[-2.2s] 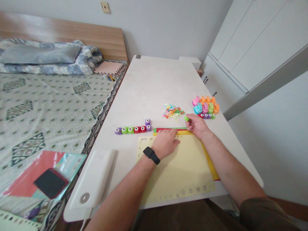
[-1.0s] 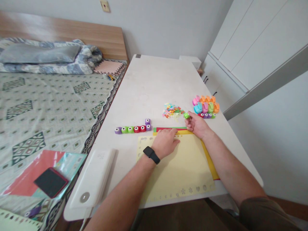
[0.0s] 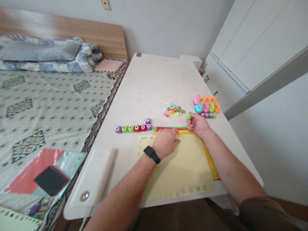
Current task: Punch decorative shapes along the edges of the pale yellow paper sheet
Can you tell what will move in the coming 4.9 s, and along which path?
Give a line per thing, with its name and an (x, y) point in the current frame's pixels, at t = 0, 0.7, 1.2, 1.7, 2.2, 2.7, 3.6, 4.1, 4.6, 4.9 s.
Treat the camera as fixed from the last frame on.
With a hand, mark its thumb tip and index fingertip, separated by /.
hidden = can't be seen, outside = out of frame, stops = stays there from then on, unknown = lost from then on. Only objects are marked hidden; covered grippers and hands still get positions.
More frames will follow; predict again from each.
small green craft punch: (189, 117) (188, 118) (190, 114) (192, 114) (198, 113) (187, 128) (209, 119) (218, 116) stops
left hand: (179, 141)/(178, 134) (179, 141)/(178, 134) (179, 141)/(178, 135) (179, 141)/(178, 134) (179, 144)/(177, 143) (177, 147)/(176, 146) (178, 145)/(176, 143) stops
right hand: (189, 113)/(190, 117) (188, 115)/(190, 118) (193, 109)/(189, 116) (196, 109)/(189, 117) (203, 108)/(194, 116) (190, 121)/(185, 129) unknown

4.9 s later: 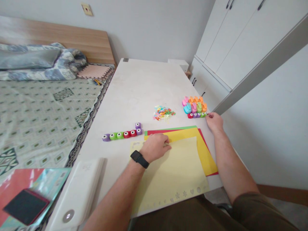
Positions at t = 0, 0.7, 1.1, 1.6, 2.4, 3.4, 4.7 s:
small purple craft punch: (138, 125) (138, 125) (138, 125) (138, 125) (138, 125) (138, 125) (166, 119)
right hand: (207, 116)/(208, 115) (209, 115)/(208, 113) (206, 114)/(207, 113) (208, 115)/(207, 112) (208, 116)/(207, 112) (204, 110)/(204, 106) (167, 119)/(168, 118)

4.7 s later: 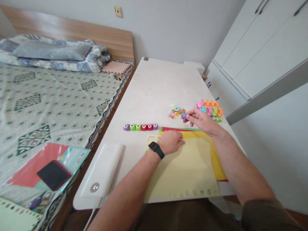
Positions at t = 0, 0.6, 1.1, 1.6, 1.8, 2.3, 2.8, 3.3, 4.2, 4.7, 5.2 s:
small purple craft punch: (184, 117) (195, 133) (195, 133) (195, 134) (195, 133) (194, 134) (194, 133) (194, 134) stops
right hand: (186, 117)/(186, 117) (196, 138)/(192, 131) (195, 139)/(192, 132) (196, 140)/(192, 132) (196, 139)/(192, 132) (195, 139)/(192, 133) (195, 139)/(192, 132) (194, 139)/(191, 132) stops

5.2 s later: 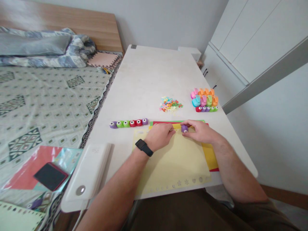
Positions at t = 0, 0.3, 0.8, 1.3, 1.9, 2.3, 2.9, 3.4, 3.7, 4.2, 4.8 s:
small purple craft punch: (184, 128) (184, 129) (184, 130) (184, 129) (183, 130) (185, 126) (188, 117) (181, 111) (181, 109) (187, 120) (186, 122)
left hand: (174, 131)/(171, 134) (174, 131)/(171, 134) (175, 131)/(171, 135) (175, 131)/(171, 134) (181, 137)/(177, 131) (174, 132)/(176, 132) stops
right hand: (185, 134)/(181, 126) (184, 134)/(181, 128) (184, 135)/(182, 129) (183, 134)/(181, 129) (183, 135)/(180, 130) (185, 131)/(181, 125) (191, 115)/(186, 117) (179, 108)/(178, 110) (181, 106)/(179, 108) (188, 126)/(185, 119) (186, 127)/(183, 121)

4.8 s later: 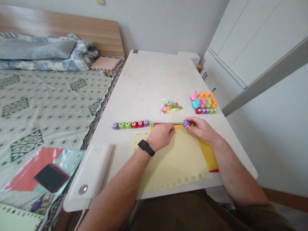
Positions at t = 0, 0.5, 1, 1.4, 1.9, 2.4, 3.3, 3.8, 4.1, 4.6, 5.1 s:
small purple craft punch: (186, 123) (187, 125) (187, 123) (190, 119) (223, 108) (220, 113) stops
right hand: (186, 128)/(184, 122) (186, 130)/(184, 123) (187, 128)/(185, 121) (189, 123)/(190, 116) (221, 110)/(225, 106) (219, 112)/(219, 111) (220, 113)/(220, 109) stops

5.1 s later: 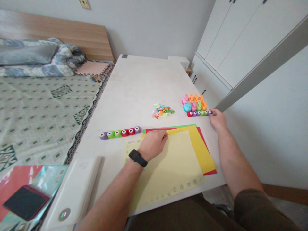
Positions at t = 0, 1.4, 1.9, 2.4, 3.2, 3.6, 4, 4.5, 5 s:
small purple craft punch: (103, 135) (103, 135) (101, 137) (123, 115) (180, 130) (180, 133) stops
right hand: (211, 115)/(210, 110) (138, 121)/(136, 113) (100, 139)/(104, 134) (122, 118)/(125, 114) (181, 135)/(178, 128) (181, 139)/(177, 130) (180, 140)/(174, 131) stops

